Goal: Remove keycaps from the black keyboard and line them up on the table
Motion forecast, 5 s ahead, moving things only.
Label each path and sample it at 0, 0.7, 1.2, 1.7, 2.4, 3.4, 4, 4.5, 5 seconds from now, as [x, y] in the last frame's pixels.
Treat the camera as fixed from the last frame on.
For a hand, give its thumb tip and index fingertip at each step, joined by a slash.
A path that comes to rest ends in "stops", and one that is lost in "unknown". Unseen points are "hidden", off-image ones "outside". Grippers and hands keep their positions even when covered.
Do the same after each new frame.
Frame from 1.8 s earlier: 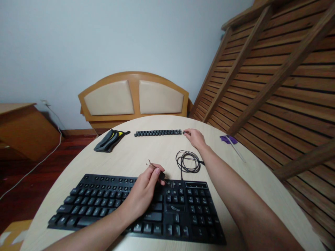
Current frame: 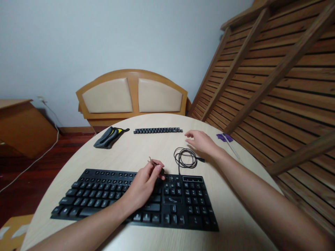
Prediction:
black keycap: hidden hidden hidden hidden [176, 185] [188, 145] [188, 131] [185, 130] [184, 130]
left hand: [161, 165]/[164, 168] [160, 166]/[164, 168] [161, 166]/[164, 170] [160, 167]/[163, 170] [163, 171]/[167, 174] [160, 165]/[163, 169] stops
right hand: [187, 140]/[185, 136] [181, 196]/[175, 178] [178, 195]/[173, 181] [179, 187]/[175, 183] [177, 188]/[176, 186] [189, 147]/[187, 146] [188, 133]/[188, 132] [186, 132]/[185, 130] [185, 132]/[184, 129]

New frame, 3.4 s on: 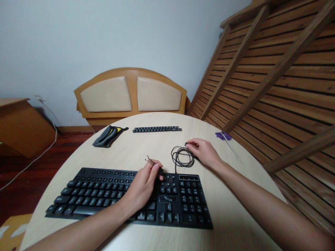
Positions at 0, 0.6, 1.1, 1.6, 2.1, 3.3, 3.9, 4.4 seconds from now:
wire keycap puller: [160, 169] [159, 170] [160, 170] [160, 170] [160, 171] [167, 177] [165, 176] [163, 173]
black keycap: [186, 144] [187, 130] [184, 129] stops
left hand: [158, 164]/[162, 167] [158, 164]/[162, 167] [159, 164]/[162, 167] [159, 164]/[162, 167] [159, 165]/[163, 169] [165, 172]/[169, 175] [163, 171]/[169, 174] [160, 167]/[165, 169]
right hand: [188, 146]/[186, 145] [187, 132]/[187, 130] [185, 131]/[184, 129] [184, 131]/[183, 127] [188, 141]/[186, 138] [180, 193]/[176, 184] [178, 188]/[175, 185] [180, 185]/[177, 182]

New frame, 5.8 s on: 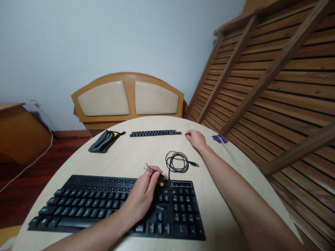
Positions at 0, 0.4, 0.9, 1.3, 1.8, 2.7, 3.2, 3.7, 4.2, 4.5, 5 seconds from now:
wire keycap puller: [160, 177] [160, 177] [160, 177] [160, 177] [160, 177] [159, 182] [161, 183] [161, 184] [161, 183] stops
left hand: [157, 171]/[162, 173] [158, 172]/[162, 174] [158, 171]/[162, 174] [158, 171]/[162, 174] [159, 172]/[163, 174] [159, 177]/[162, 181] [163, 181]/[165, 185] [161, 179]/[166, 182] [159, 178]/[164, 181] [158, 176]/[164, 180] [157, 175]/[163, 178]
right hand: [187, 136]/[186, 135] [184, 134]/[183, 132] [183, 134]/[183, 132] [184, 134]/[184, 129] [181, 154]/[180, 144] [173, 217]/[165, 184] [176, 197]/[172, 191] [174, 195]/[170, 193] [175, 195]/[173, 194] stops

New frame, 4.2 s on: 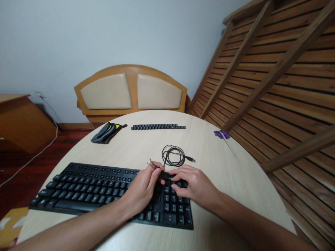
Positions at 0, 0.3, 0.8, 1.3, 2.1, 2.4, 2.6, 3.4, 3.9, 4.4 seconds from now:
black keycap: hidden hidden [168, 182] [171, 181] [192, 143] [190, 134] [190, 130] [188, 126] stops
left hand: [159, 168]/[164, 172] [158, 167]/[164, 170] [157, 165]/[162, 169] [154, 162]/[160, 165] [156, 162]/[160, 165] [156, 161]/[161, 166] [156, 162]/[161, 166] [156, 162]/[162, 166] [157, 162]/[161, 166] [161, 166]/[165, 168]
right hand: [173, 185]/[172, 184] [174, 185]/[172, 184] [174, 185]/[173, 184] [175, 184]/[175, 182] [194, 145]/[193, 144] [191, 136]/[190, 135] [191, 132]/[190, 130] [189, 129]/[188, 126] [191, 131]/[191, 124] [183, 172]/[179, 167]

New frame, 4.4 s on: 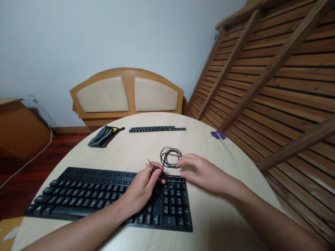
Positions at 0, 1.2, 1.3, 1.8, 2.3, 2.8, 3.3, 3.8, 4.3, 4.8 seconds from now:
wire keycap puller: [161, 174] [162, 180] [162, 180] [164, 181] [165, 178] [163, 176] [162, 174] stops
black keycap: hidden hidden hidden hidden [172, 186] [176, 186] [189, 155] [191, 139] [190, 129] [187, 128]
left hand: [160, 168]/[164, 170] [163, 176]/[167, 180] [164, 177]/[167, 180] [167, 179]/[169, 181] [162, 173]/[168, 175] [160, 170]/[166, 173] [160, 168]/[165, 170] stops
right hand: [181, 173]/[177, 168] [182, 193]/[176, 185] [182, 193]/[176, 185] [180, 190]/[175, 185] [177, 190]/[173, 186] [180, 191]/[176, 187] [190, 159]/[188, 157] [192, 141]/[191, 139] [190, 131]/[190, 130] [188, 130]/[188, 128]

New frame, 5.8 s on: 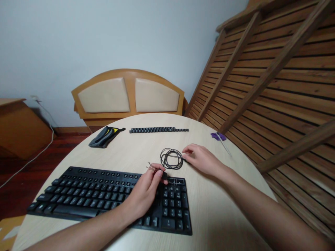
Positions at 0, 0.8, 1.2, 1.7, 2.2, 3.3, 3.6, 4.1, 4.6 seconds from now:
black keyboard: [116, 199] [112, 199] [109, 198] stops
wire keycap puller: [163, 175] [163, 180] [163, 183] [165, 182] [163, 179] [162, 174] stops
black keycap: hidden hidden hidden [172, 188] [174, 187] [193, 150] [193, 141] [193, 131] [191, 130]
left hand: [161, 170]/[165, 171] [163, 176]/[166, 177] [165, 180]/[166, 184] [164, 177]/[168, 181] [160, 173]/[166, 176] [160, 170]/[164, 170] stops
right hand: [184, 155]/[183, 154] [183, 193]/[177, 185] [180, 193]/[175, 186] [177, 193]/[171, 189] [178, 191]/[175, 189] [195, 151]/[193, 150] [195, 143]/[193, 142] [193, 133]/[192, 131] [191, 131]/[191, 129]

